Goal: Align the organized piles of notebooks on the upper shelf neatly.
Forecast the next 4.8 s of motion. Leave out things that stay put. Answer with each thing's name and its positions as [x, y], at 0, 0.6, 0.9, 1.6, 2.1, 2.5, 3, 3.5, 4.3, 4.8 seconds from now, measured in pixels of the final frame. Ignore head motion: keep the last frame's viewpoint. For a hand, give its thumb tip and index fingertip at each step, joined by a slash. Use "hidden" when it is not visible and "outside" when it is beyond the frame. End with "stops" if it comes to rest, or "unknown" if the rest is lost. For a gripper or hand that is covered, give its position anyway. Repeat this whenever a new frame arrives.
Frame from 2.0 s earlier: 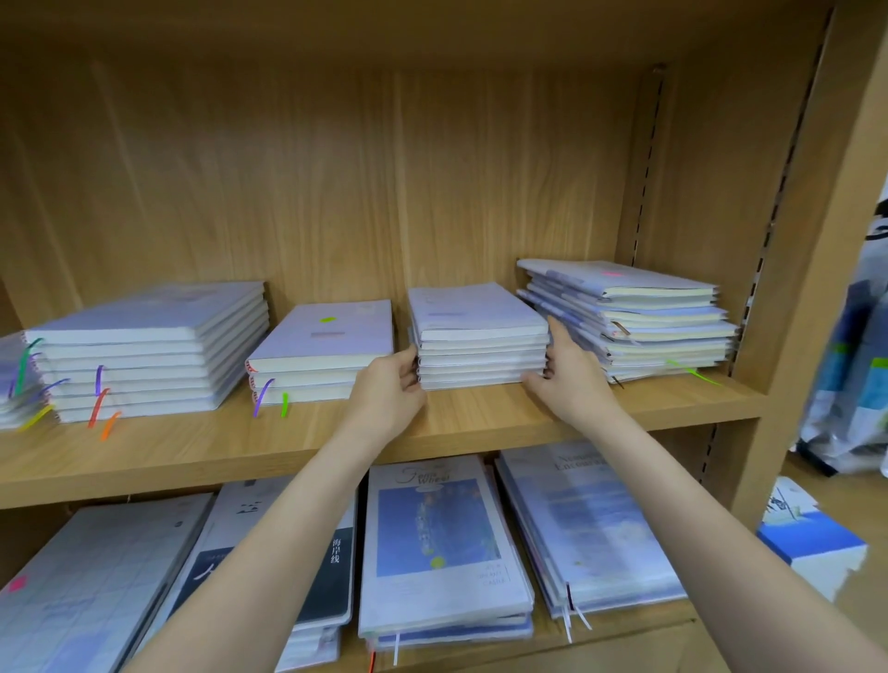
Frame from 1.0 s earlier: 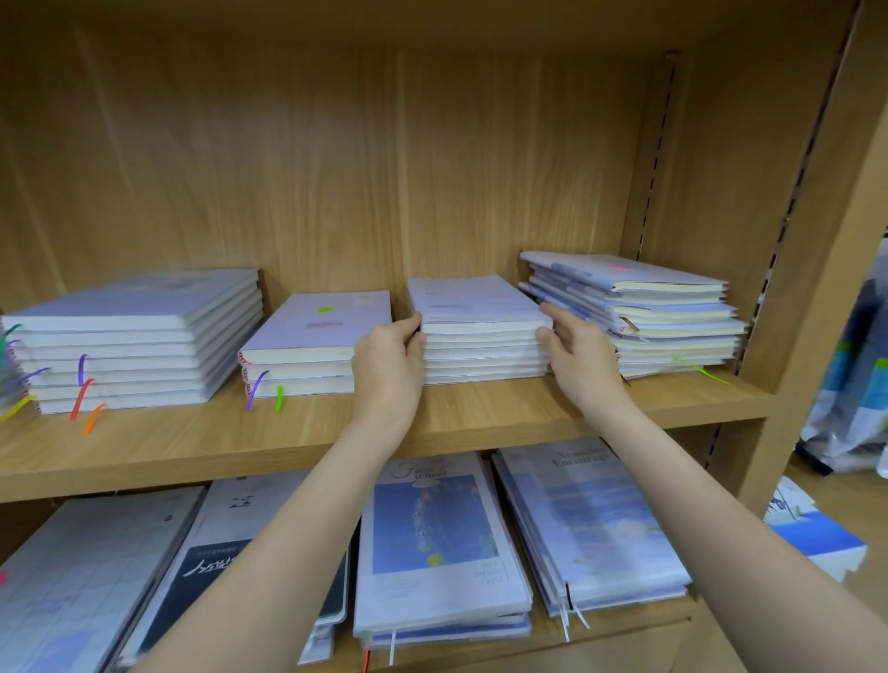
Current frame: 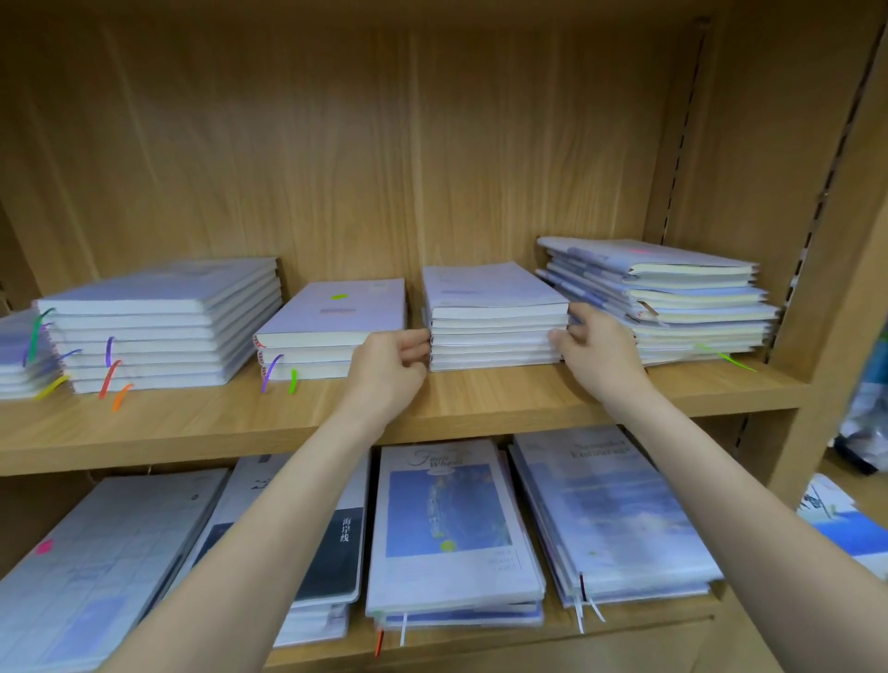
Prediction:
tall notebook stack with pink sticker: [659, 298] [659, 298] [659, 298] [644, 298] [662, 309] [670, 319] [673, 319] [673, 319] [665, 317] [657, 318]
lavender notebook with green ribbon: [673, 346] [673, 346] [673, 346] [657, 337] [671, 355] [677, 365] [685, 367] [683, 369] [679, 364] [672, 362]
left hand: [409, 367]/[425, 330] [397, 361]/[417, 326] [546, 330]/[550, 285] [587, 337]/[587, 303] [591, 358]/[598, 313] [607, 374]/[582, 332] [587, 406]/[596, 349] [576, 398]/[603, 349] [588, 390]/[609, 363] [583, 376]/[598, 355]
right hand: [555, 326]/[556, 308] [610, 355]/[596, 319] [744, 314]/[731, 269] [730, 343]/[729, 325] [745, 372]/[727, 338] [752, 380]/[735, 348] [737, 396]/[737, 359] [738, 390]/[769, 366] [734, 378]/[743, 353] [732, 369]/[750, 354]

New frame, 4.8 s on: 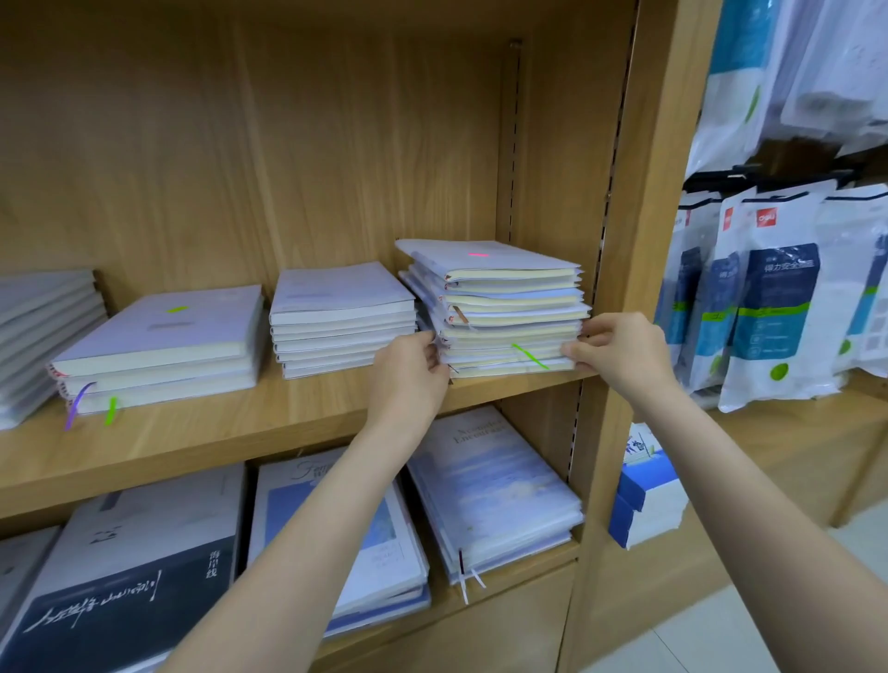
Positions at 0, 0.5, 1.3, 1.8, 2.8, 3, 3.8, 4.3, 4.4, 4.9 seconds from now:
tall notebook stack with pink sticker: [497, 305] [498, 308] [507, 308] [507, 311] [511, 308] [513, 305] [506, 303] [512, 303] stops
left hand: [437, 365]/[450, 344] [437, 357]/[448, 343] [446, 387]/[458, 353] [444, 358]/[451, 322] [496, 385]/[466, 312] [484, 382]/[463, 321] [488, 356]/[448, 275] [503, 292]/[446, 251] [475, 276]/[452, 250] [502, 310]/[461, 258]
right hand: [557, 344]/[573, 330] [545, 356]/[562, 326] [545, 356]/[581, 333] [542, 358]/[559, 334] [543, 316]/[563, 289] [537, 324]/[571, 291] [536, 296]/[579, 256] [556, 282]/[582, 252] [562, 280]/[588, 253] [565, 265]/[585, 253]

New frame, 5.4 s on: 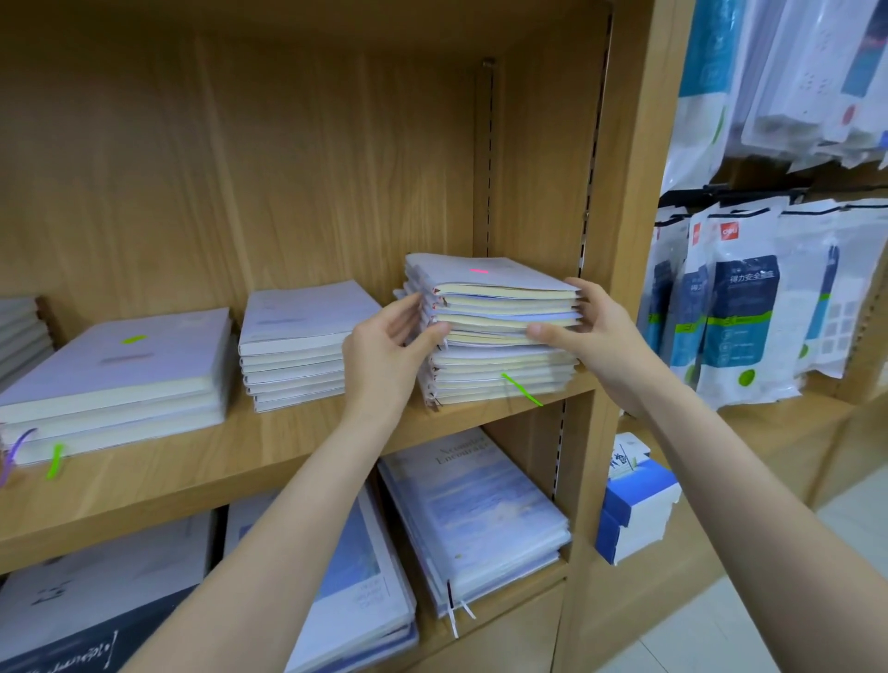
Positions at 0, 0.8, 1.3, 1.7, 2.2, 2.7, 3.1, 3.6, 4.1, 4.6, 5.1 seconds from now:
left hand: [447, 326]/[419, 291] [420, 327]/[416, 307] [443, 361]/[436, 316] [441, 368]/[416, 312] [437, 380]/[439, 321] [450, 367]/[429, 316] [452, 374]/[426, 296] [435, 346]/[429, 299] [441, 342]/[427, 302] [429, 333]/[427, 299] [452, 331]/[441, 286]
right hand: [524, 326]/[556, 279] [518, 323]/[552, 271] [509, 353]/[551, 283] [515, 364]/[550, 291] [536, 362]/[581, 302] [536, 351]/[588, 290] [517, 353]/[557, 290] [522, 346]/[565, 291] [540, 344]/[565, 304] [548, 328]/[574, 305] [540, 326]/[564, 291]

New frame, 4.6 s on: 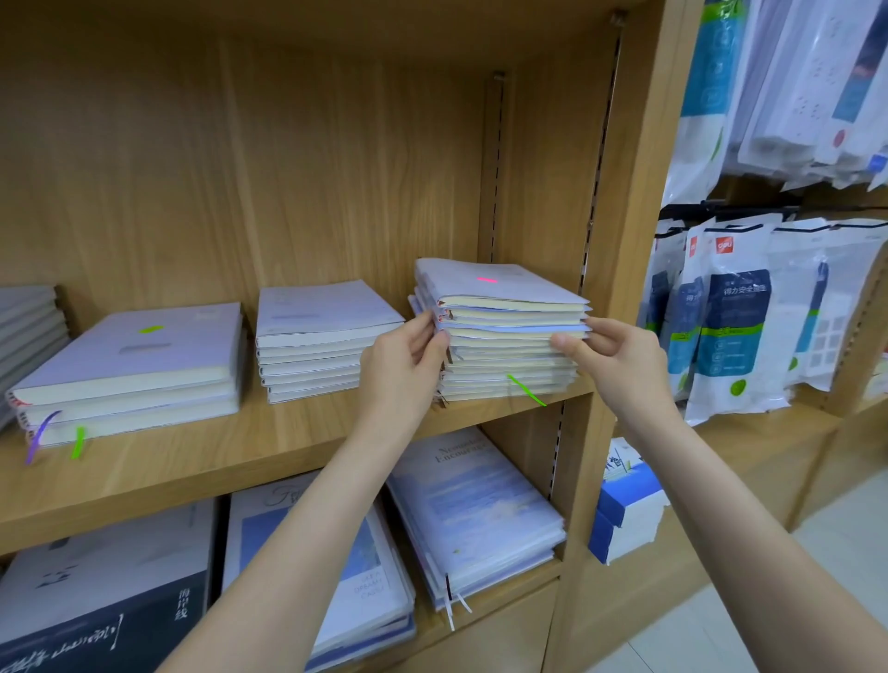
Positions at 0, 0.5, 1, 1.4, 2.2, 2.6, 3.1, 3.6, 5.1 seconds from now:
left hand: [440, 331]/[438, 299] [462, 330]/[452, 287] [451, 339]/[419, 282] [460, 306]/[399, 273] [446, 298]/[442, 283] [479, 332]/[436, 286] [458, 357]/[433, 298] [442, 402]/[439, 360] [461, 397]/[454, 343]
right hand: [552, 330]/[577, 310] [545, 329]/[568, 297] [541, 336]/[575, 300] [577, 300]/[573, 283] [557, 308]/[572, 289] [563, 308]/[576, 292] [572, 323]/[595, 286] [541, 385]/[549, 350] [544, 385]/[537, 353]

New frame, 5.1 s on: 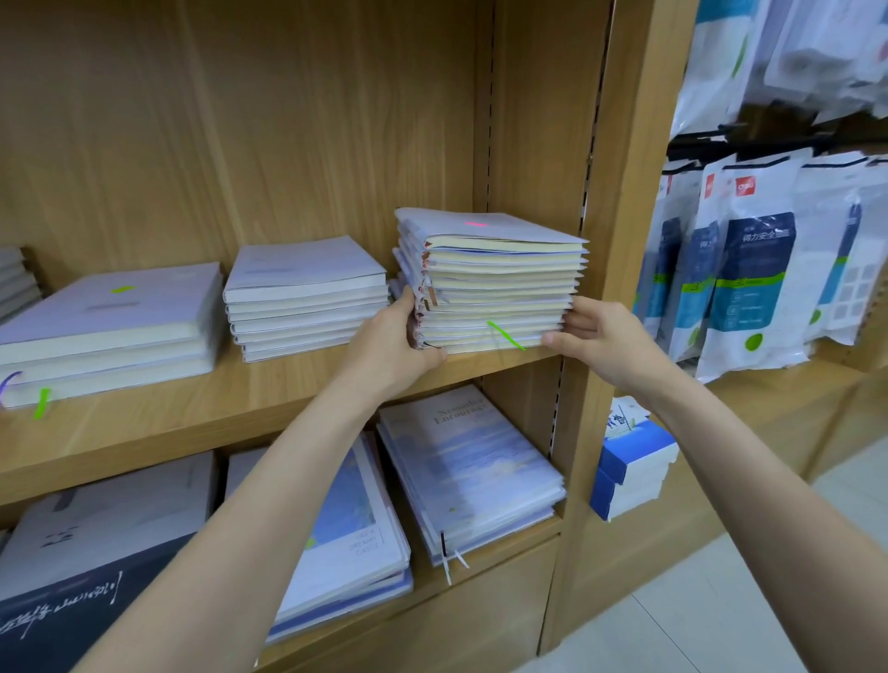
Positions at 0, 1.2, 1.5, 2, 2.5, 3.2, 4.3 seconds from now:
tall notebook stack with pink sticker: [490, 279] [490, 276] [490, 276] [491, 277] [486, 275] [474, 267] [499, 253]
lavender notebook with green ribbon: [486, 321] [486, 319] [488, 321] [490, 323] [487, 324] [465, 313] [459, 293]
left hand: [447, 352]/[440, 294] [434, 341]/[436, 297] [428, 333]/[426, 287] [430, 320]/[421, 288] [429, 321]/[419, 285] [439, 246]/[436, 268] [434, 244]/[440, 251]
right hand: [537, 337]/[530, 304] [537, 315]/[534, 284] [539, 317]/[536, 287] [541, 320]/[537, 290] [530, 308]/[558, 252] [487, 325]/[514, 208] [482, 287]/[500, 205]

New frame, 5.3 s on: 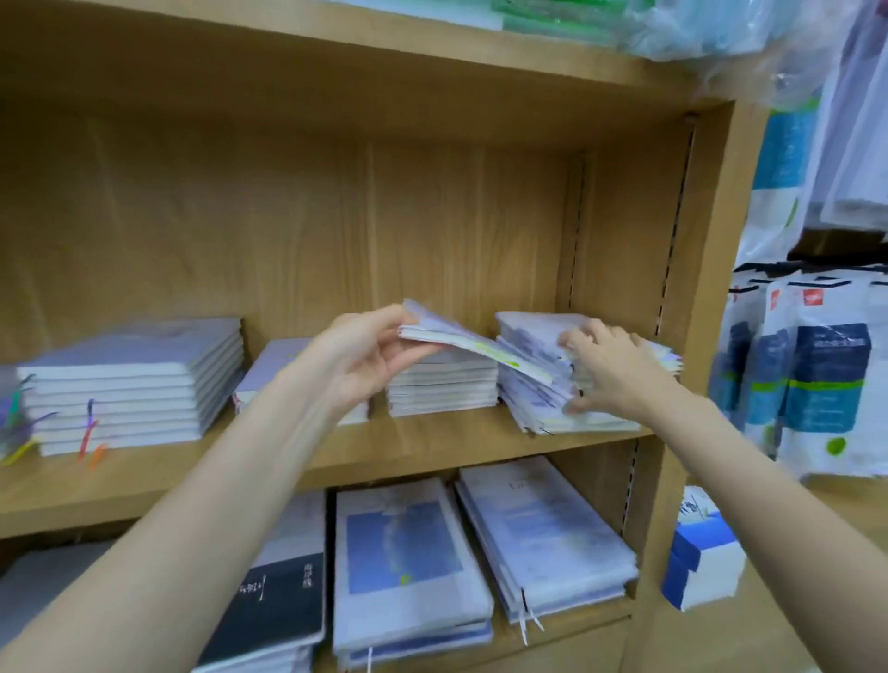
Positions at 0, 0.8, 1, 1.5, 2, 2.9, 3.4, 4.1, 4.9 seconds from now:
lavender notebook with green ribbon: [472, 343] outside outside outside outside hidden hidden hidden hidden
left hand: [418, 320]/[428, 321] outside outside outside outside [505, 403]/[497, 354] [552, 426]/[524, 373] [529, 410]/[527, 377] [524, 412]/[531, 379]
right hand: [561, 400]/[560, 335] outside/[8, 322] outside outside/[0, 394] outside [619, 372]/[627, 343] [603, 421]/[641, 348] [595, 416]/[614, 368] [599, 412]/[616, 369]

